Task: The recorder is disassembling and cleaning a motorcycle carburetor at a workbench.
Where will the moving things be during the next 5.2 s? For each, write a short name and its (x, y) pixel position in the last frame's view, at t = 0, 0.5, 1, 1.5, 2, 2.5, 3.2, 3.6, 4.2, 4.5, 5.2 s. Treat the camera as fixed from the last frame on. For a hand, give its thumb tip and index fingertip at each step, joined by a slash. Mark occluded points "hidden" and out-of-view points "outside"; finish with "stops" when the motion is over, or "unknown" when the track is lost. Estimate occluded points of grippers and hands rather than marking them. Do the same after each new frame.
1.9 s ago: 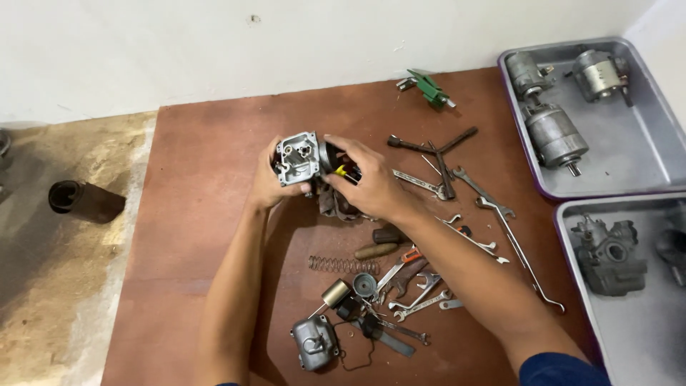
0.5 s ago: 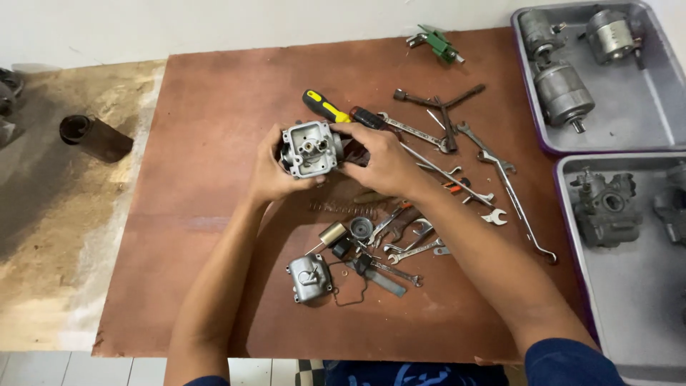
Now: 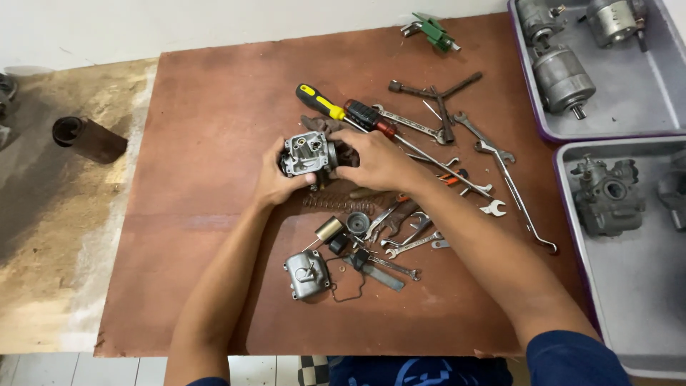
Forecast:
black twin carburetor float: (349, 251) (349, 251) (349, 251) (349, 251) (349, 251) (350, 237) (373, 150) (343, 131) (311, 144) (309, 146) (322, 157)
right hand: (340, 172)/(330, 138) (340, 183)/(337, 147) (345, 179)/(340, 145) (352, 174)/(339, 138) (374, 249)/(336, 216) (371, 245)/(333, 214) (399, 152)/(359, 126) (353, 140)/(335, 108) (314, 153)/(307, 124) (311, 156)/(303, 126) (328, 127)/(315, 118)

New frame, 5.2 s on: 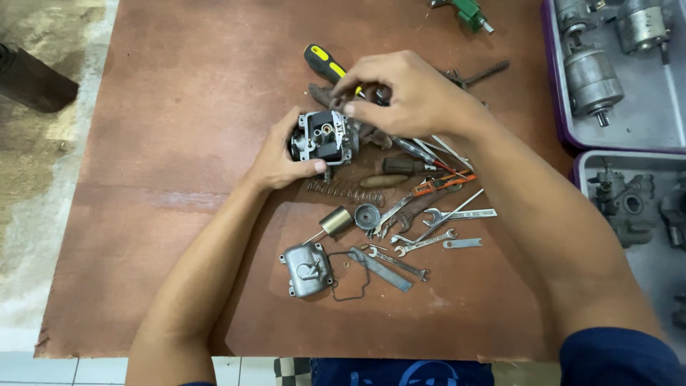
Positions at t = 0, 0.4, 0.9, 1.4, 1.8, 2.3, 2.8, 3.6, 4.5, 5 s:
left hand: (323, 167)/(319, 126) (326, 173)/(322, 121) (327, 174)/(322, 124) (326, 175)/(322, 110) (320, 171)/(318, 105) (319, 173)/(319, 120) (291, 147)/(322, 109) (297, 141)/(316, 104) (303, 148)/(317, 105) (335, 183)/(329, 103)
right hand: (355, 109)/(340, 95) (362, 126)/(348, 133) (364, 133)/(350, 127) (351, 154)/(348, 123) (350, 156)/(353, 129) (387, 223)/(372, 225) (385, 238)/(384, 240) (398, 247)/(379, 239) (402, 253)/(398, 247) (384, 143)/(383, 132)

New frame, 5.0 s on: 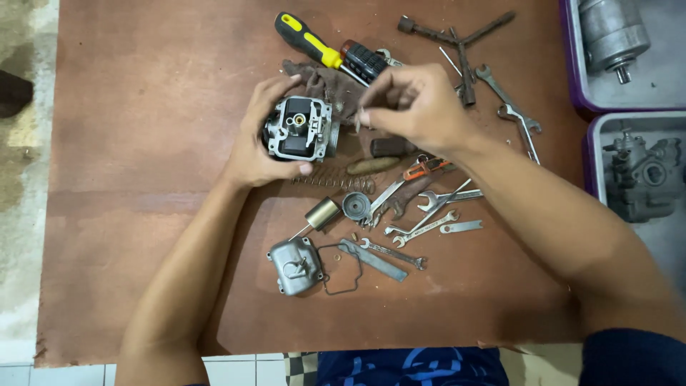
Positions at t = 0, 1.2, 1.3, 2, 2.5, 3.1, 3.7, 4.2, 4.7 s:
thin metal float pin: (358, 120) (322, 112) (322, 111) (321, 113) (335, 95) (332, 104) (328, 105) stops
left hand: (313, 171)/(299, 79) (314, 174)/(303, 91) (314, 174)/(303, 92) (303, 161)/(307, 85) (310, 161)/(310, 99) stops
right hand: (364, 122)/(362, 109) (328, 116)/(326, 101) (330, 114)/(323, 101) (334, 117)/(324, 106) (339, 98)/(340, 84) (337, 106)/(339, 94) (332, 106)/(334, 90) (329, 126)/(329, 92) (330, 123)/(328, 92)

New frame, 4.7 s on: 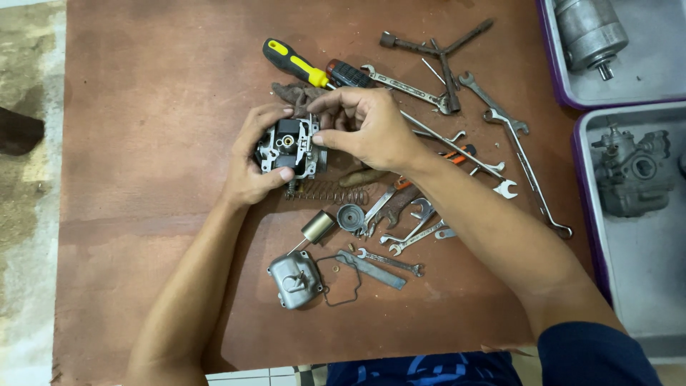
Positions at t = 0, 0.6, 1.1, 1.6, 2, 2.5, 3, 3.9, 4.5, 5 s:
left hand: (297, 180)/(293, 114) (297, 178)/(294, 109) (296, 175)/(296, 108) (299, 174)/(295, 111) (301, 174)/(296, 110) (299, 174)/(297, 111) (302, 169)/(294, 107) (304, 168)/(294, 106) (292, 167)/(281, 87) (314, 181)/(288, 93)
right hand: (316, 140)/(312, 110) (314, 140)/(309, 109) (313, 138)/(310, 109) (312, 137)/(312, 109) (312, 137)/(313, 114) (312, 136)/(312, 117) (307, 154)/(311, 110) (311, 144)/(311, 116) (311, 154)/(312, 114) (336, 125)/(336, 114)

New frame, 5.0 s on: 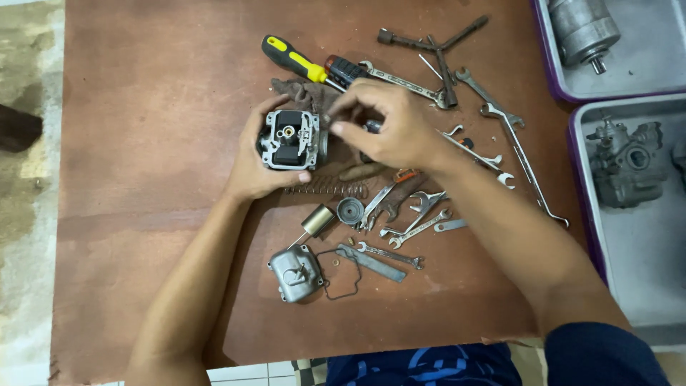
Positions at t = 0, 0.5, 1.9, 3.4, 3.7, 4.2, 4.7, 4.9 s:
brown-handled screwdriver: hidden (381, 149) (381, 149) (381, 149) (381, 149) (385, 151) (378, 143) (373, 111)
right hand: (333, 127)/(333, 115) (388, 207)/(374, 201) (397, 166)/(399, 161) (423, 142)/(421, 141) (410, 151)/(409, 144) (403, 157)/(405, 140) (390, 156)/(388, 130) (385, 112)/(371, 99)

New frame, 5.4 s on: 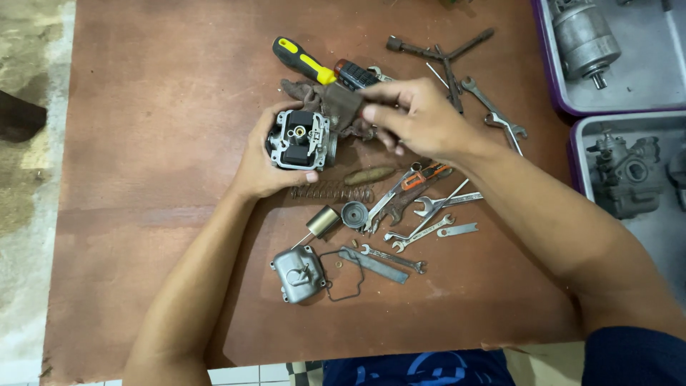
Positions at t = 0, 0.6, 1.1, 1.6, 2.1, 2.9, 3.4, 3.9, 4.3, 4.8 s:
brown-handled screwdriver: (352, 106) (348, 126) hidden hidden hidden hidden (367, 158) stops
right hand: (370, 113)/(356, 96) (364, 133)/(350, 119) (354, 148)/(356, 119) (318, 154)/(320, 123) (345, 140)/(301, 114) (292, 155)/(265, 90) (289, 160)/(273, 102) (306, 114)/(286, 82) (287, 120)/(276, 72) (315, 64)/(285, 45)

